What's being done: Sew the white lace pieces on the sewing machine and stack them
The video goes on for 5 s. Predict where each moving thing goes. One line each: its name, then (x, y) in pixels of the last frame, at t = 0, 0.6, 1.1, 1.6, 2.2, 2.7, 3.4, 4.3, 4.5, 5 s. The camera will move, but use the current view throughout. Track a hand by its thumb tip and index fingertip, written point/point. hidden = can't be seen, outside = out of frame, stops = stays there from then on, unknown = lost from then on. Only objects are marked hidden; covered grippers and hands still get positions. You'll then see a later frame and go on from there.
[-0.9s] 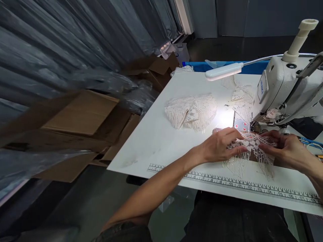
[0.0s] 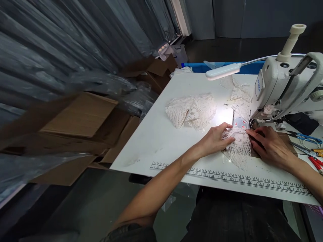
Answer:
left hand: (234, 138)/(233, 129) (235, 141)/(233, 131) (238, 139)/(233, 132) (230, 136)/(230, 132) (230, 134)/(230, 131) (229, 135)/(230, 131) (245, 147)/(244, 138) (243, 143)/(243, 140) stops
right hand: (253, 141)/(245, 131) (256, 146)/(246, 139) (254, 151)/(243, 149) (254, 146)/(244, 138) (255, 142)/(245, 132) (254, 150)/(243, 146) (257, 141)/(243, 135) (260, 135)/(249, 134) (260, 135)/(249, 134) (255, 139)/(243, 136)

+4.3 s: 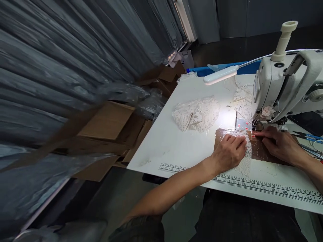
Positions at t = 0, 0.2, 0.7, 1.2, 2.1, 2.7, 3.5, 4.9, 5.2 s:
white lace piece: (240, 149) (241, 150) (240, 149) (239, 147) (238, 147) (239, 149) (237, 150) (243, 159) (243, 160)
left hand: (245, 145)/(245, 142) (245, 146)/(246, 142) (244, 146)/(245, 140) (243, 146)/(245, 140) (245, 145)/(243, 137) (245, 145)/(244, 139) (239, 134)/(235, 133) (252, 149)/(253, 132) (251, 148)/(254, 132)
right hand: (263, 136)/(252, 135) (263, 137)/(252, 135) (258, 140)/(246, 138) (258, 141)/(246, 136) (254, 140)/(243, 134) (263, 138)/(252, 135) (261, 137)/(252, 133) (252, 146)/(246, 133) (252, 147)/(245, 132)

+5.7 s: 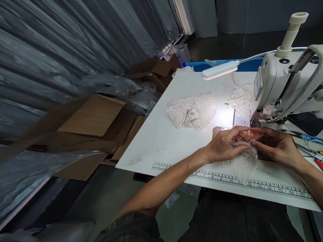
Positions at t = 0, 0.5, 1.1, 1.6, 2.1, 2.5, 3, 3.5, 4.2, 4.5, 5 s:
white lace piece: (242, 159) (242, 154) (240, 153) (242, 151) (241, 144) (241, 142) (241, 142) (242, 141) stops
left hand: (250, 147)/(253, 131) (247, 136)/(246, 125) (246, 131)/(248, 132) (247, 147)/(249, 138) (246, 136)/(247, 128) (247, 137)/(247, 128) (246, 137)/(246, 132) (247, 136)/(248, 128) stops
right hand: (252, 143)/(245, 130) (257, 138)/(248, 133) (258, 152)/(247, 148) (265, 141)/(252, 138) (258, 146)/(249, 138) (258, 146)/(249, 138) (258, 147)/(247, 138) (259, 145)/(249, 135) (258, 145)/(249, 136) (258, 145)/(248, 136) (264, 133)/(254, 131)

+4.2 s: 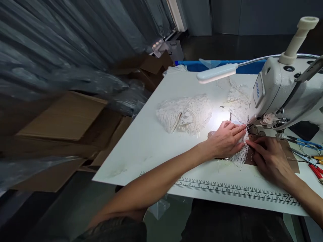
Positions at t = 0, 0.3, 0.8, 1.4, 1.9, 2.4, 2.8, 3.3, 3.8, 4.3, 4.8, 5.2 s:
white lace piece: (238, 146) (239, 146) (239, 145) (239, 145) (239, 141) (241, 137) (240, 140) (242, 137) (242, 139) (241, 139) (241, 135) (241, 135)
left hand: (245, 143)/(245, 132) (245, 143)/(245, 134) (246, 144)/(246, 134) (246, 142)/(247, 132) (245, 138)/(244, 127) (240, 155)/(237, 155) (243, 132)/(241, 132) (236, 146)/(244, 144) (239, 144)/(248, 145) (241, 146)/(242, 148) (241, 150)/(239, 150) (241, 148)/(241, 145)
right hand: (256, 151)/(246, 142) (256, 151)/(245, 141) (261, 139)/(251, 136) (255, 144)/(247, 136) (264, 144)/(253, 137) (260, 159)/(248, 149) (252, 161)/(243, 148) (251, 163)/(242, 156) (251, 163)/(242, 156) (261, 139)/(252, 135) (255, 147)/(247, 141) (254, 144)/(247, 136)

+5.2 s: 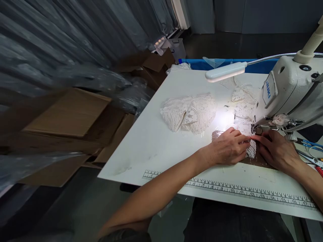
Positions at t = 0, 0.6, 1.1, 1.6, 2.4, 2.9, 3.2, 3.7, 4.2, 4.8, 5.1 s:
white lace piece: (246, 135) (246, 133) (248, 134) (246, 133) (246, 133) (245, 132) (245, 131) (244, 132) (245, 127) (244, 124) (243, 121)
left hand: (246, 148)/(246, 145) (252, 148)/(251, 143) (251, 136)/(249, 137) (252, 145)/(252, 146) (252, 148)/(247, 150) (252, 147)/(245, 149) (250, 147)/(245, 149) (248, 157)/(246, 153) (249, 159)/(243, 153) (248, 155)/(247, 145) (247, 152)/(249, 140)
right hand: (259, 144)/(252, 136) (272, 140)/(261, 136) (266, 148)/(253, 141) (263, 152)/(249, 147) (264, 157)/(251, 156) (265, 146)/(253, 136) (263, 147)/(251, 139) (264, 148)/(251, 140) (262, 149)/(249, 141) (260, 144)/(252, 136) (261, 145)/(251, 136)

